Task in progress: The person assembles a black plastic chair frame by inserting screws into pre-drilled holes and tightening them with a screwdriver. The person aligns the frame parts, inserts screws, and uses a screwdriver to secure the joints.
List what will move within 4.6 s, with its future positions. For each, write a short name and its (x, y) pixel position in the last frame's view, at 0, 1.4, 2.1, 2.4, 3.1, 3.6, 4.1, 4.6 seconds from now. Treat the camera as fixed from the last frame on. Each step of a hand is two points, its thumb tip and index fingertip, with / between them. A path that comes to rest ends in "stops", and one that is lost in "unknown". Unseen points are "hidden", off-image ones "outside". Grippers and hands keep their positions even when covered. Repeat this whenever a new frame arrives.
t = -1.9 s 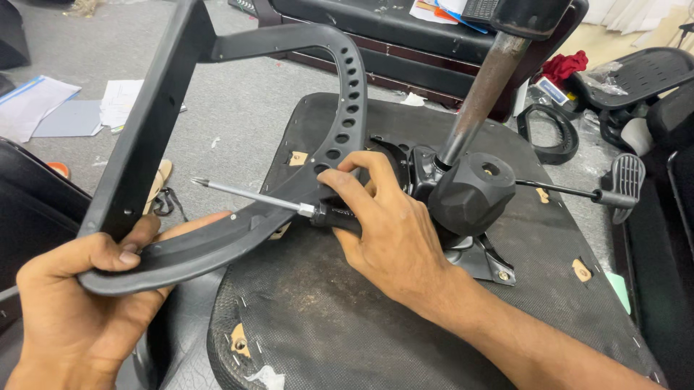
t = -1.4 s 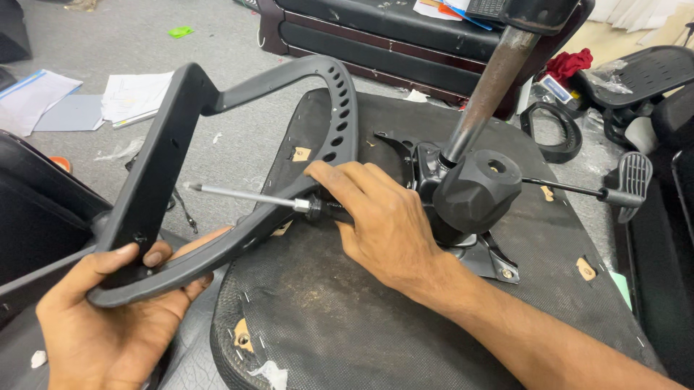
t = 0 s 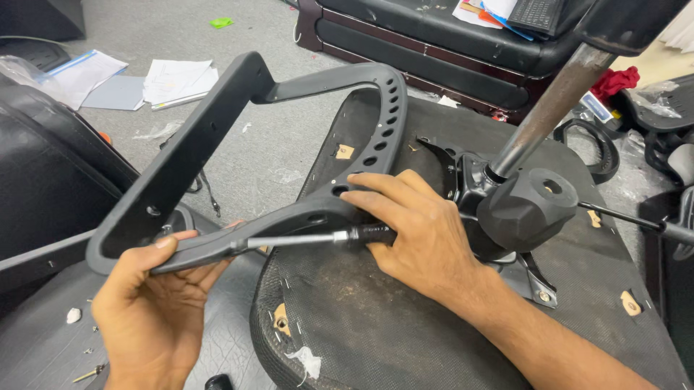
black plastic armrest frame with holes: (384, 139) (398, 143) (406, 146) (407, 148) (400, 148) (384, 163) (332, 167) (317, 170)
black-handled screwdriver: (342, 235) (355, 236) (349, 252) (352, 255) (357, 280) (365, 279) (351, 315) (378, 273)
left hand: (158, 242)/(193, 234) (245, 188)/(133, 160) (305, 187)/(198, 170) (318, 195)/(222, 165) (297, 201)/(220, 167) (278, 210)/(196, 141) (234, 203)/(129, 124) (206, 193)/(89, 91)
right hand: (364, 230)/(349, 192) (374, 236)/(342, 197) (379, 245)/(339, 213) (378, 243)/(341, 214) (354, 239)/(340, 209) (371, 235)/(360, 216) (379, 271)/(364, 253) (404, 245)/(401, 214)

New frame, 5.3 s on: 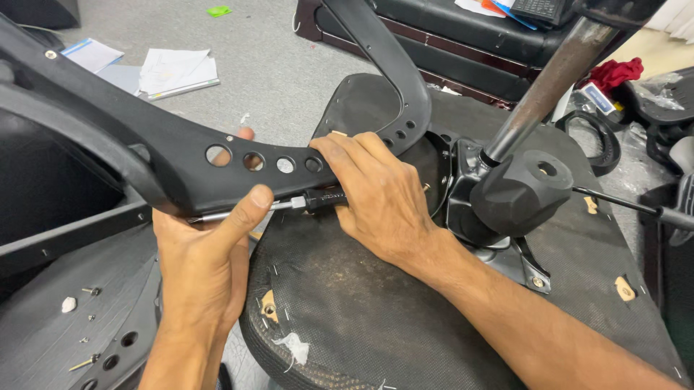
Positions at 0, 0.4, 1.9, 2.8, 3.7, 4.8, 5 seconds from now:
black plastic armrest frame with holes: (299, 166) (293, 162) (206, 165) (176, 197) (203, 188) (207, 180) (212, 174)
black-handled screwdriver: (298, 202) (291, 205) (327, 180) (273, 226) (393, 271) (400, 248) (377, 231)
left hand: (248, 189)/(198, 131) (267, 195)/(228, 124) (244, 182)/(173, 110) (210, 188)/(198, 178) (198, 178)/(175, 157) (160, 158)/(143, 146) (163, 137)/(107, 96)
right hand: (340, 194)/(317, 141) (328, 194)/(310, 135) (333, 198)/(321, 154) (310, 214)/(297, 179) (414, 302)/(433, 266) (423, 284)/(433, 237) (399, 268)/(396, 206)

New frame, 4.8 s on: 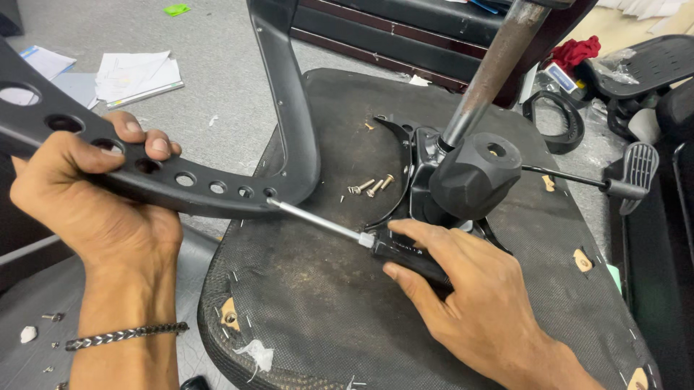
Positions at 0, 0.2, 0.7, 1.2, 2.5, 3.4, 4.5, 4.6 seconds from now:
black plastic armrest frame with holes: (165, 181) (168, 174) (161, 81) (216, 51) (211, 44) (229, 36) (205, 53) (205, 52)
black-handled screwdriver: (367, 239) (343, 224) (325, 207) (330, 201) (385, 269) (339, 257) (370, 255) (370, 255)
left hand: (110, 160)/(90, 148) (109, 138)/(43, 97) (214, 84)/(104, 7) (276, 132)/(204, 57) (255, 112)/(203, 49) (249, 104)/(220, 48) (231, 153)/(197, 48) (231, 153)/(197, 48)
right hand: (390, 274)/(398, 227) (366, 260)/(361, 198) (340, 243)/(325, 191) (343, 237)/(333, 185) (410, 289)/(400, 250) (350, 262)/(352, 251) (362, 204)/(356, 208) (360, 202)/(356, 205)

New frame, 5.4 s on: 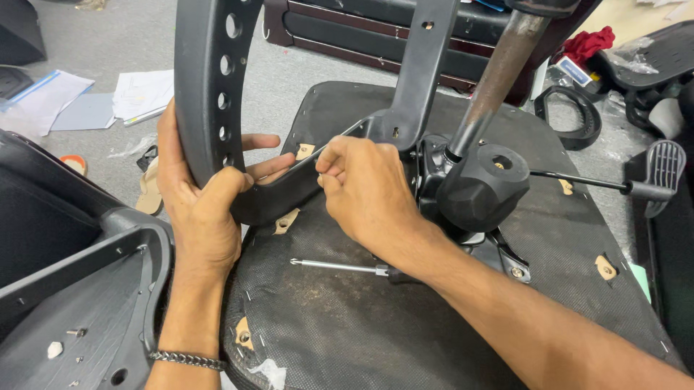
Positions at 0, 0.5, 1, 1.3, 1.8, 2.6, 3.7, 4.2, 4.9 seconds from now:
black plastic armrest frame with holes: (208, 82) (208, 87) (211, 86) (219, 85) (196, 90) (210, 103) (197, 116) (183, 107) (185, 110)
small silver screw: (320, 174) (314, 163) (313, 158) (314, 159) (315, 159) (308, 168) hidden hidden hidden
left hand: (236, 179)/(198, 83) (237, 182)/(197, 83) (237, 180)/(200, 81) (252, 187)/(256, 151) (259, 199)/(268, 200) (251, 228)/(241, 218) (256, 211)/(252, 176) (268, 195)/(255, 174) (272, 202)/(252, 189)
right hand: (326, 176)/(321, 170) (317, 163)/(318, 159) (316, 159)/(317, 160) (317, 158)/(318, 154) (318, 157)/(318, 160) (309, 168)/(312, 169) (304, 172)/(297, 161) (293, 168)/(292, 156) (299, 173)/(297, 161)

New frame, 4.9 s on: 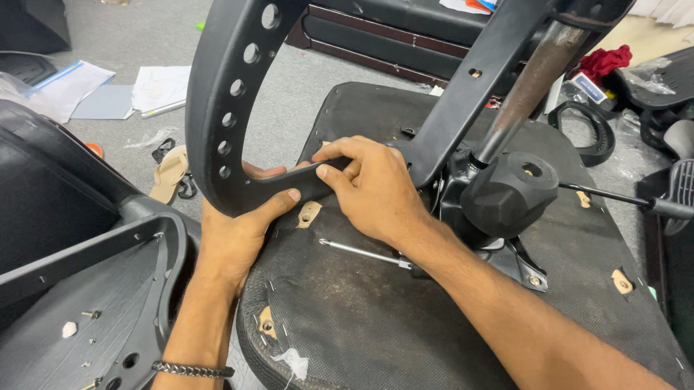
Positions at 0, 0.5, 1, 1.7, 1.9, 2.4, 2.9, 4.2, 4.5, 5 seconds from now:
black-handled screwdriver: (404, 264) (404, 264) (403, 261) (387, 223) (387, 222) (385, 220) (377, 221) stops
right hand: (323, 171)/(320, 159) (366, 204)/(363, 183) (427, 288)/(414, 244) (407, 255)/(399, 209) (405, 255)/(395, 207) (403, 251)/(396, 205) (409, 249)/(396, 249) (414, 284)/(410, 233) (418, 257)/(409, 235) (416, 283)/(410, 225)

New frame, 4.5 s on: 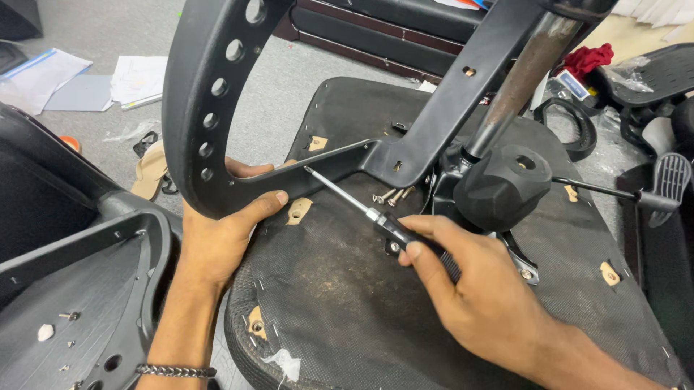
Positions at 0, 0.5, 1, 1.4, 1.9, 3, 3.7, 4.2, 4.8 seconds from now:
black plastic armrest frame with holes: (200, 102) (198, 97) (195, 98) (197, 99) (200, 105) (203, 110) (210, 107) (212, 109) (212, 118)
left hand: (281, 198)/(257, 180) (281, 195)/(258, 179) (282, 194)/(261, 179) (280, 194)/(262, 178) (281, 200)/(261, 180) (281, 201)/(262, 182) (284, 198)/(271, 181) stops
right hand: (411, 253)/(401, 230) (410, 279)/(403, 220) (422, 232)/(393, 232) (402, 251)/(401, 218) (414, 241)/(396, 230) (408, 250)/(401, 221) (404, 256)/(396, 206) (409, 242)/(396, 218) (408, 237)/(386, 229)

